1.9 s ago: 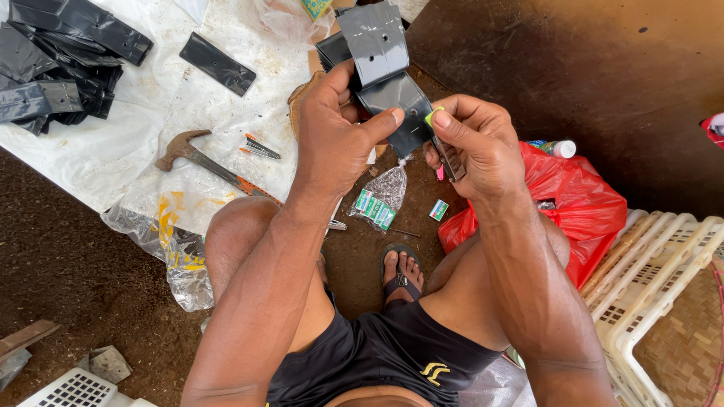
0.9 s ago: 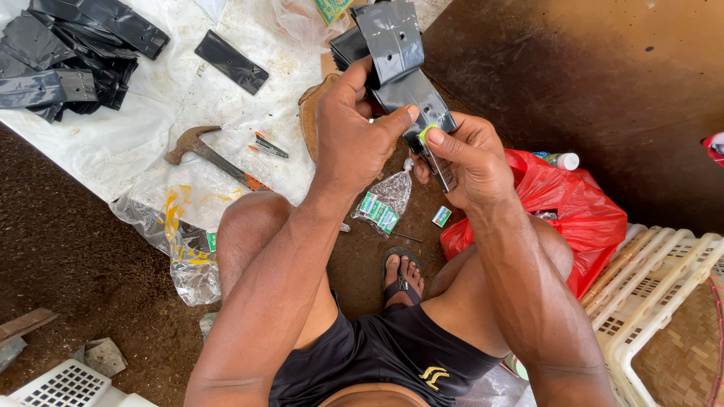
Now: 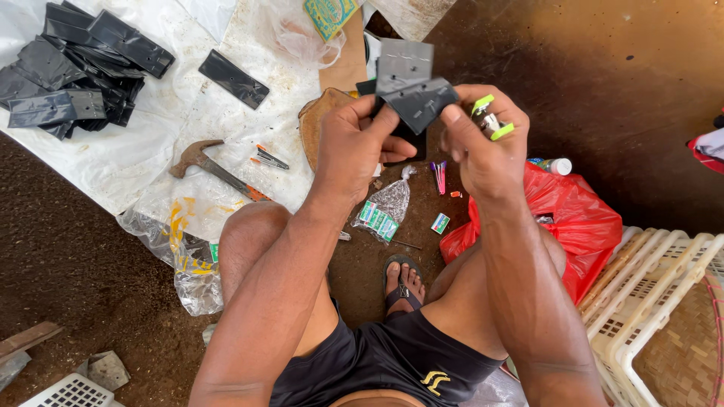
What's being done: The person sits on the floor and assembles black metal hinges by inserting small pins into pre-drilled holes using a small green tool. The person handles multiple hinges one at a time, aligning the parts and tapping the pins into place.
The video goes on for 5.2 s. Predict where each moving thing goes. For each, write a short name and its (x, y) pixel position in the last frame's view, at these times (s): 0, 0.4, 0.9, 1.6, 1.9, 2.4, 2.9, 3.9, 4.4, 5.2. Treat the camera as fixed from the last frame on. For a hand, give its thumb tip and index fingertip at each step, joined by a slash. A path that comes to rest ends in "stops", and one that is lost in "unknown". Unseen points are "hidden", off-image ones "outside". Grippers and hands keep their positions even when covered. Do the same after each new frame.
bundle of black plastic bags: (405, 90) (389, 89) (392, 95) (369, 79) (375, 84) (377, 86) (375, 90) (374, 90) (374, 86) (384, 87)
metal stapler with green tips: (490, 121) (459, 128) (473, 130) (426, 161) (427, 158) (426, 154) (421, 154) (431, 145) (418, 157) (449, 135)
left hand: (396, 106)/(407, 109) (372, 84)/(387, 105) (391, 97)/(396, 96) (389, 109)/(375, 74) (395, 113)/(383, 76) (398, 116)/(385, 80) (398, 115)/(384, 83) (394, 117)/(382, 80) (397, 110)/(383, 79) (377, 131)/(390, 88)
right hand: (444, 115)/(450, 102) (417, 136)/(426, 134) (435, 129)/(438, 128) (436, 140)/(415, 147) (429, 136)/(410, 143) (426, 132)/(412, 140) (420, 131)/(411, 139) (439, 125)/(423, 133) (419, 139)/(403, 141) (420, 141)/(412, 127)

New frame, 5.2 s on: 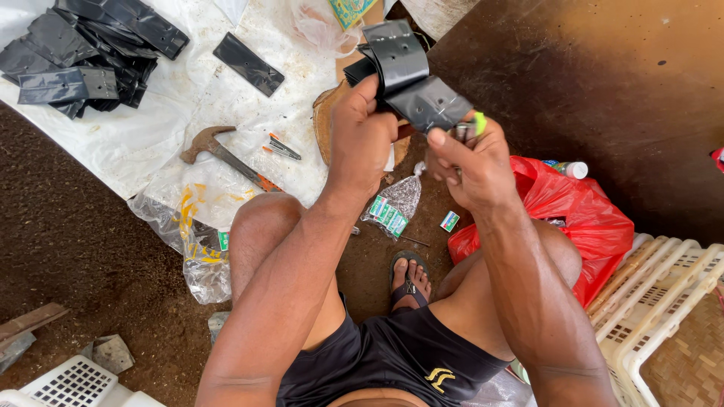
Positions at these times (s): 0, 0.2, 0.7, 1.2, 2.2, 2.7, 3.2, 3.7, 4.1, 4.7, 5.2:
bundle of black plastic bags: (405, 77) (414, 87) (405, 84) (409, 82) (400, 76) (403, 77) (397, 77) (398, 76) (391, 69) (398, 73) (401, 73)
metal stapler with green tips: (469, 129) (498, 117) (481, 124) (490, 119) (439, 149) (439, 148) (452, 140) (448, 139) (450, 140) (427, 151) (425, 145)
left hand: (395, 122)/(411, 78) (411, 98)/(419, 102) (402, 86)/(411, 91) (420, 95)/(416, 84) (417, 106)/(408, 83) (419, 108)/(411, 80) (413, 107)/(406, 82) (416, 107)/(409, 84) (411, 98)/(402, 75) (414, 101)/(405, 78) (412, 103)/(405, 87)
right hand: (439, 135)/(431, 120) (462, 119)/(464, 90) (438, 122)/(443, 126) (453, 115)/(455, 122) (442, 126)/(427, 131) (436, 125)/(427, 131) (461, 113)/(440, 119) (454, 112)/(443, 120) (460, 117)/(439, 122) (428, 132)/(415, 130) (425, 134)/(415, 129)

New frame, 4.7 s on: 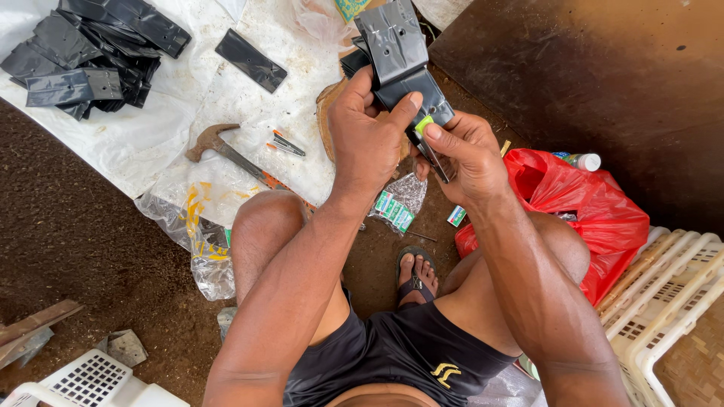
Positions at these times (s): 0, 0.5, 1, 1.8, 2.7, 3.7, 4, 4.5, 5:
bundle of black plastic bags: (399, 68) (402, 67) (417, 73) (423, 87) (390, 66) (399, 74) stops
metal stapler with green tips: (431, 147) (429, 140) (512, 98) (509, 103) (479, 126) (442, 146) (439, 144) (453, 139) (451, 136)
left hand: (416, 96)/(407, 73) (414, 98)/(408, 82) (414, 87)/(422, 97) (411, 84)/(420, 101) (409, 93)/(397, 66) (419, 99)/(405, 76) stops
right hand: (432, 127)/(418, 125) (428, 129)/(418, 125) (469, 107)/(479, 70) (463, 97)/(467, 108) (459, 130)/(451, 117) (447, 119)/(432, 131) (440, 120)/(430, 129) (462, 112)/(444, 122) (454, 110)/(444, 118)

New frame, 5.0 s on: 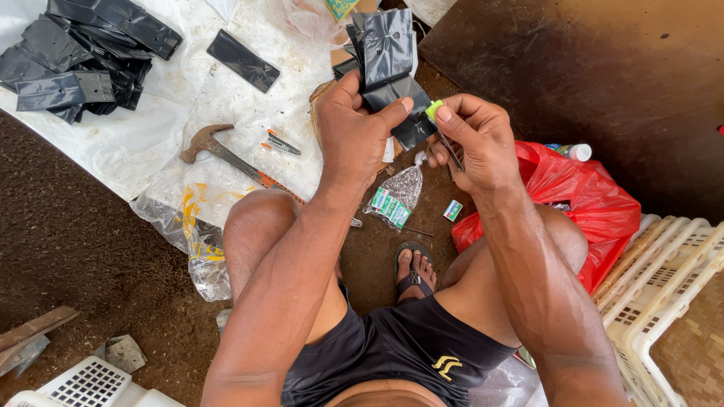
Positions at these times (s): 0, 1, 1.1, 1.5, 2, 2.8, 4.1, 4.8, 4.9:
bundle of black plastic bags: (388, 77) (391, 73) (389, 73) (407, 79) (395, 75) (404, 83) (402, 72) (397, 70) (393, 68)
metal stapler with green tips: (443, 133) (419, 146) (418, 146) (485, 117) (473, 114) (488, 109) hidden (457, 167) (447, 169)
left hand: (409, 100)/(398, 74) (409, 95)/(398, 74) (408, 99)/(397, 76) (406, 118)/(413, 96) (391, 78)/(405, 97) (402, 85)/(410, 92) (388, 71)/(402, 74) (388, 73)/(401, 72) (387, 71)/(399, 68)
right hand: (445, 107)/(436, 116) (417, 128)/(410, 131) (419, 129)/(410, 131) (445, 111)/(441, 97) (429, 117)/(439, 115) (453, 104)/(451, 112) outside (460, 156)/(450, 134) (458, 154)/(441, 141)

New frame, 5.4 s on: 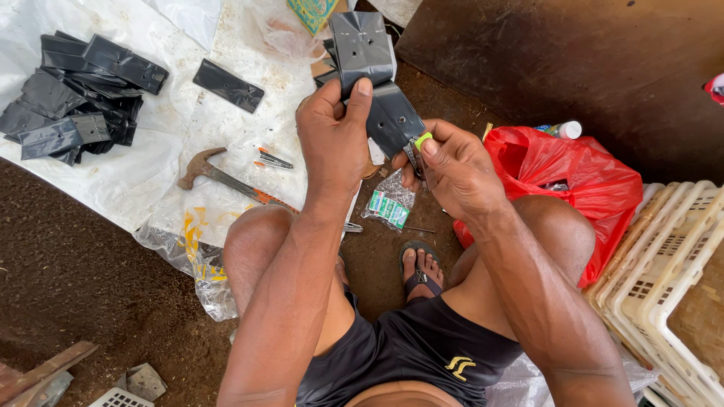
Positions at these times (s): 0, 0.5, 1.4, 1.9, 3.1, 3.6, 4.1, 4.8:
bundle of black plastic bags: (370, 79) (380, 81) (375, 83) (379, 85) (374, 82) (385, 86) stops
metal stapler with green tips: (419, 156) (417, 153) (428, 146) (428, 145) (406, 158) (450, 131) (461, 120) (462, 122)
left hand: (368, 81)/(375, 86) (377, 86)/(383, 87) (375, 85)/(381, 86) (377, 89)/(382, 88) (371, 84)/(380, 84) (378, 107)/(389, 96) (375, 89)/(390, 103) (377, 89)/(387, 101)
right hand: (427, 143)/(406, 134) (420, 132)/(404, 132) (435, 121)/(416, 124) (430, 123)/(418, 124) (406, 143)/(393, 138) (410, 138)/(406, 123) (417, 119)/(423, 119) (420, 119)/(424, 127)

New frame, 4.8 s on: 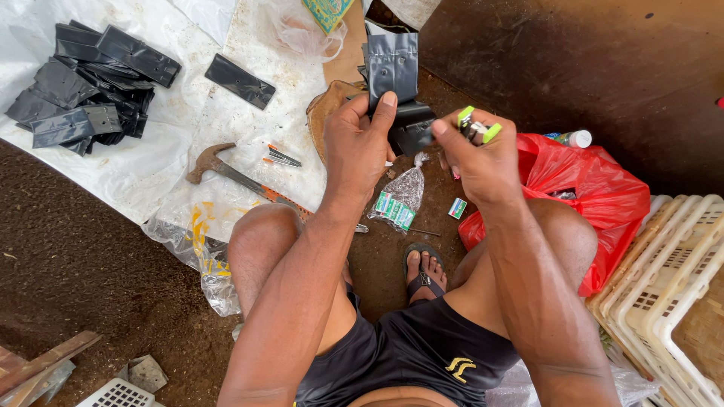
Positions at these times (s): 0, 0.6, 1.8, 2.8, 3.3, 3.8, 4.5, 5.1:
bundle of black plastic bags: (396, 90) (373, 79) (386, 86) (385, 86) (388, 90) (385, 87) stops
metal stapler with green tips: (476, 128) (432, 157) (427, 153) (443, 143) (439, 145) (438, 145) (419, 157) (417, 156)
left hand: (393, 92)/(402, 105) (370, 83)/(380, 94) (385, 92)/(392, 94) (383, 91)/(390, 93) (388, 91)/(395, 93) (384, 91)/(393, 92) (386, 90)/(395, 93) (384, 91)/(394, 98)
right hand: (435, 124)/(438, 131) (450, 134)/(422, 132) (430, 129)/(415, 136) (454, 114)/(432, 120) (446, 120)/(428, 127) (448, 121)/(428, 124) (423, 134)/(408, 138) (422, 134)/(405, 137)

